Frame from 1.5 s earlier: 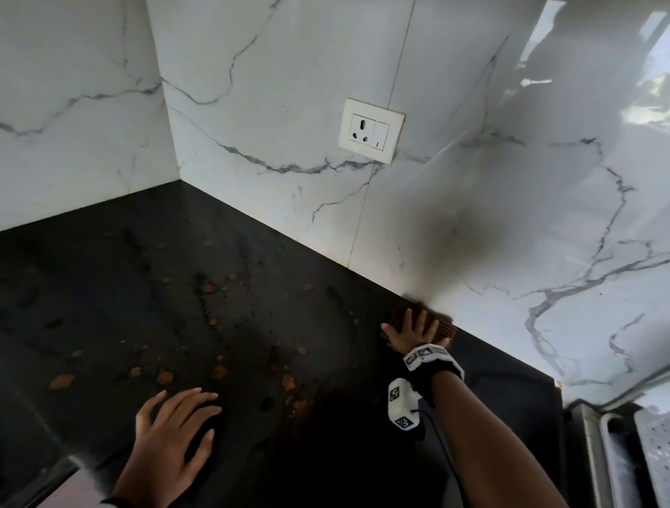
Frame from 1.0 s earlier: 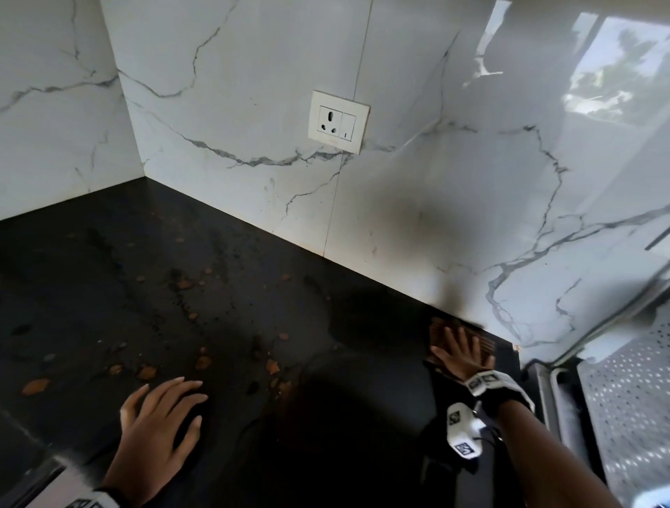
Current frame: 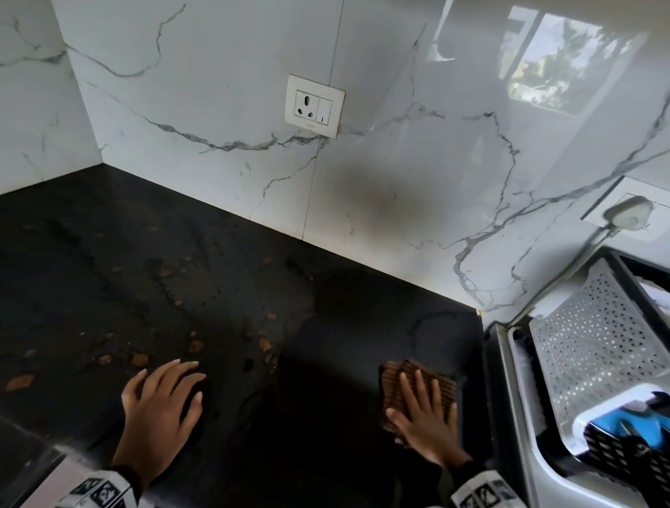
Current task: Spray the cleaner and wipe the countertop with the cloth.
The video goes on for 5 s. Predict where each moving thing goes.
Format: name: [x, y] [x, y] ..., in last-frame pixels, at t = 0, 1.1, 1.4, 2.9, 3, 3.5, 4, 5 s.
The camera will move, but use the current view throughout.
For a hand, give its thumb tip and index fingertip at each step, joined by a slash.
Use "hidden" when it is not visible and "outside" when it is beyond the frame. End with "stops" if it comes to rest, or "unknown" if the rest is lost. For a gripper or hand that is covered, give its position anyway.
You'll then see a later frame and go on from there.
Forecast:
brown checkered cloth: [417, 396] [441, 352] [391, 392] outside outside [306, 467] outside [310, 424]
left hand: [201, 385]/[202, 390] [197, 392]/[201, 386] [195, 396]/[201, 389] [189, 399]/[201, 388] [189, 399]/[200, 389] [188, 397]/[201, 391] [147, 389]/[164, 380] [138, 390]/[160, 376]
right hand: [381, 409]/[407, 374] [407, 356]/[424, 335] [353, 402]/[374, 370] outside/[293, 495] outside/[353, 505] [245, 479]/[288, 432] outside [273, 437]/[299, 395]

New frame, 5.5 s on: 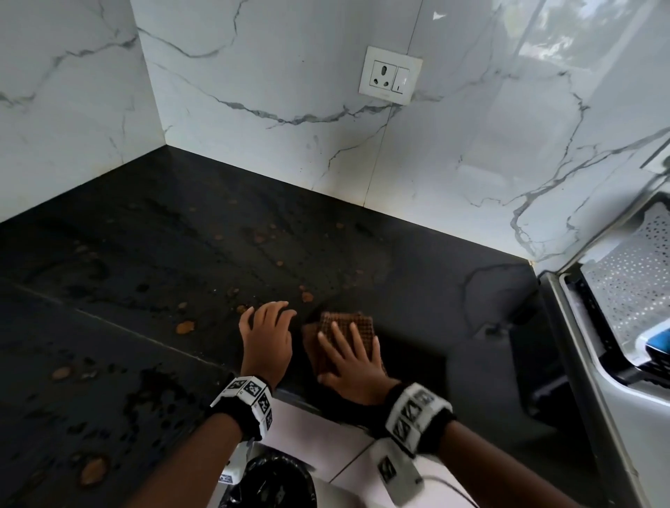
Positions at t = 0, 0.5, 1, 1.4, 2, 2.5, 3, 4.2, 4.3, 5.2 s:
brown checkered cloth: [339, 341] [419, 330] [326, 305] [395, 304] [331, 299] [383, 247] [408, 229] [339, 215] [339, 229] [307, 271]
left hand: [281, 330]/[291, 318] [281, 329]/[291, 318] [280, 329]/[289, 317] [283, 328]/[290, 317] [279, 327]/[283, 314] [279, 325]/[281, 315] [280, 327]/[283, 318] [286, 309]/[284, 314] [285, 310]/[282, 312] [172, 342]/[176, 337]
right hand: [315, 375]/[319, 332] [398, 344]/[402, 316] [302, 333]/[304, 299] [379, 330]/[376, 297] [325, 335]/[309, 303] [371, 262]/[367, 241] [391, 241]/[395, 225] [320, 228]/[323, 215] [324, 244]/[322, 227] [289, 296]/[286, 269]

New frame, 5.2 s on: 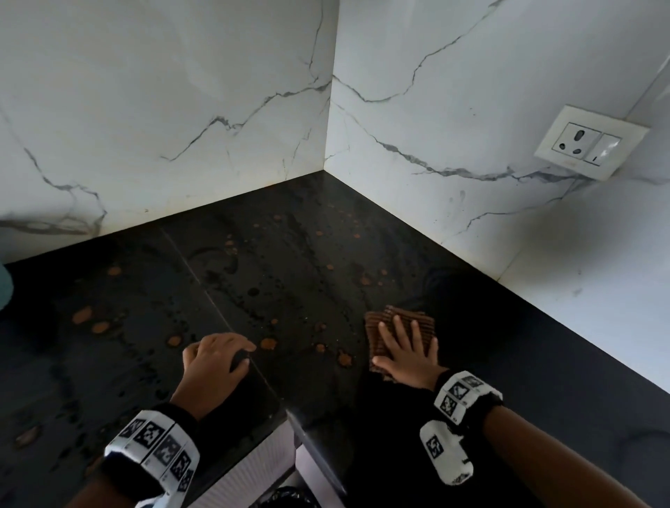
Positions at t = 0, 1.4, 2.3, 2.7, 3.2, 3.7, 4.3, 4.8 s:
brown checkered cloth: [400, 336] [297, 367] [466, 463] outside outside [378, 386] [305, 380] [402, 301]
left hand: [247, 359]/[255, 352] [240, 341]/[248, 328] [308, 353]/[317, 343] [332, 361]/[344, 351] [345, 372]/[359, 360] [303, 343]/[311, 330] [247, 323]/[256, 310] [269, 311]/[276, 300]
right hand: [371, 357]/[379, 324] [250, 390]/[280, 348] [407, 439]/[451, 426] outside/[419, 507] outside [338, 393]/[366, 367] [275, 401]/[299, 370] [384, 312]/[387, 289]

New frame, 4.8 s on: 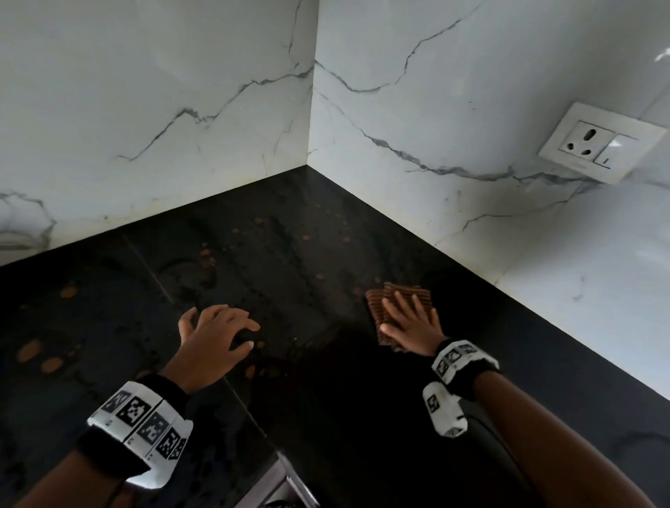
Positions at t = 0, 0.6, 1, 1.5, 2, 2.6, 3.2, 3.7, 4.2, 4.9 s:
brown checkered cloth: [399, 313] [443, 268] [493, 302] [436, 258] [388, 226] [401, 242] [385, 255] [338, 222] [398, 263] [344, 236]
left hand: [254, 337]/[261, 323] [282, 328]/[282, 316] [264, 294]/[264, 268] [222, 294]/[223, 255] stops
right hand: [380, 326]/[382, 299] [423, 277]/[430, 257] [463, 309]/[482, 295] [397, 250]/[417, 257] [354, 224]/[378, 223] [378, 251]/[388, 238] [348, 254]/[370, 248] [310, 233]/[321, 221] [369, 276]/[382, 257] [312, 244]/[328, 233]

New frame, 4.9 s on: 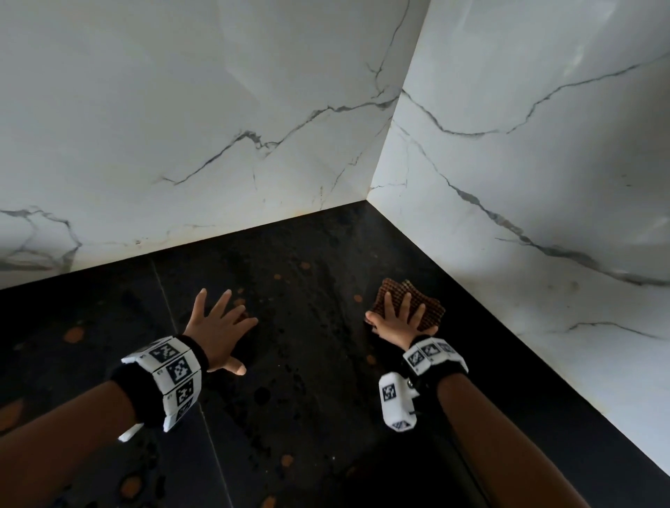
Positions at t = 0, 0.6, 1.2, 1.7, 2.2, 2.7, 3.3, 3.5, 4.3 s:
brown checkered cloth: [406, 307] [415, 312] [411, 377] [356, 329] [408, 481] [322, 311] [395, 494] [369, 480] [327, 433]
left hand: [248, 367]/[258, 312] [248, 365]/[257, 310] [247, 369]/[256, 314] [246, 370]/[255, 316] [246, 371]/[256, 316] [248, 367]/[256, 313] [247, 370]/[255, 316] [243, 361]/[250, 310] [163, 344]/[162, 328]
right hand: [366, 312]/[386, 297] [383, 331]/[393, 304] [358, 385]/[385, 356] [318, 353]/[334, 321] [340, 490]/[384, 446] [279, 322]/[301, 301] [325, 502]/[377, 457] [302, 483]/[352, 440] [265, 473]/[305, 430]

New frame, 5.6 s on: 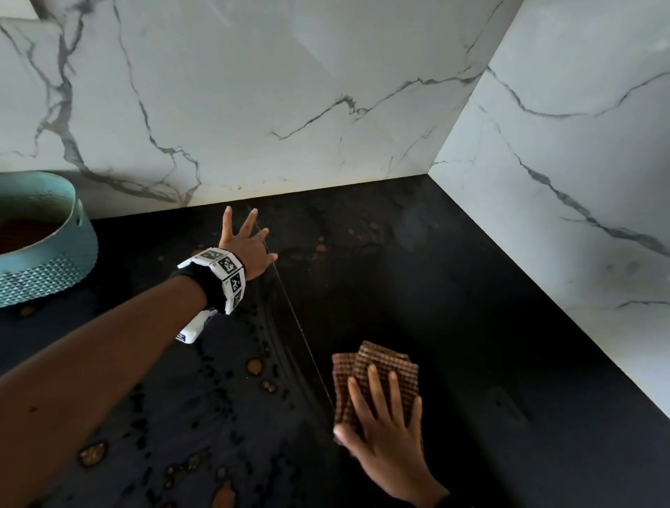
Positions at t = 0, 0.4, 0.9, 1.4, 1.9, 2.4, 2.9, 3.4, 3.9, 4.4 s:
brown checkered cloth: [376, 389] [452, 347] [357, 431] [441, 359] [364, 373] [500, 263] [459, 213] [428, 183] [368, 192] [392, 195]
left hand: [277, 256]/[260, 254] [279, 252]/[270, 248] [281, 254]/[270, 250] [277, 249]/[268, 238] [280, 246]/[271, 237] [292, 215]/[290, 206] [292, 214]/[285, 217] [298, 203]/[289, 222] [289, 212]/[288, 216] [290, 210]/[287, 215]
right hand: [336, 414]/[350, 397] [417, 358]/[427, 328] [326, 496]/[332, 427] [405, 381]/[415, 339] [346, 425]/[341, 374] [473, 270]/[485, 253] [437, 217]/[448, 208] [408, 184]/[418, 179] [345, 206]/[349, 193] [381, 205]/[377, 190]

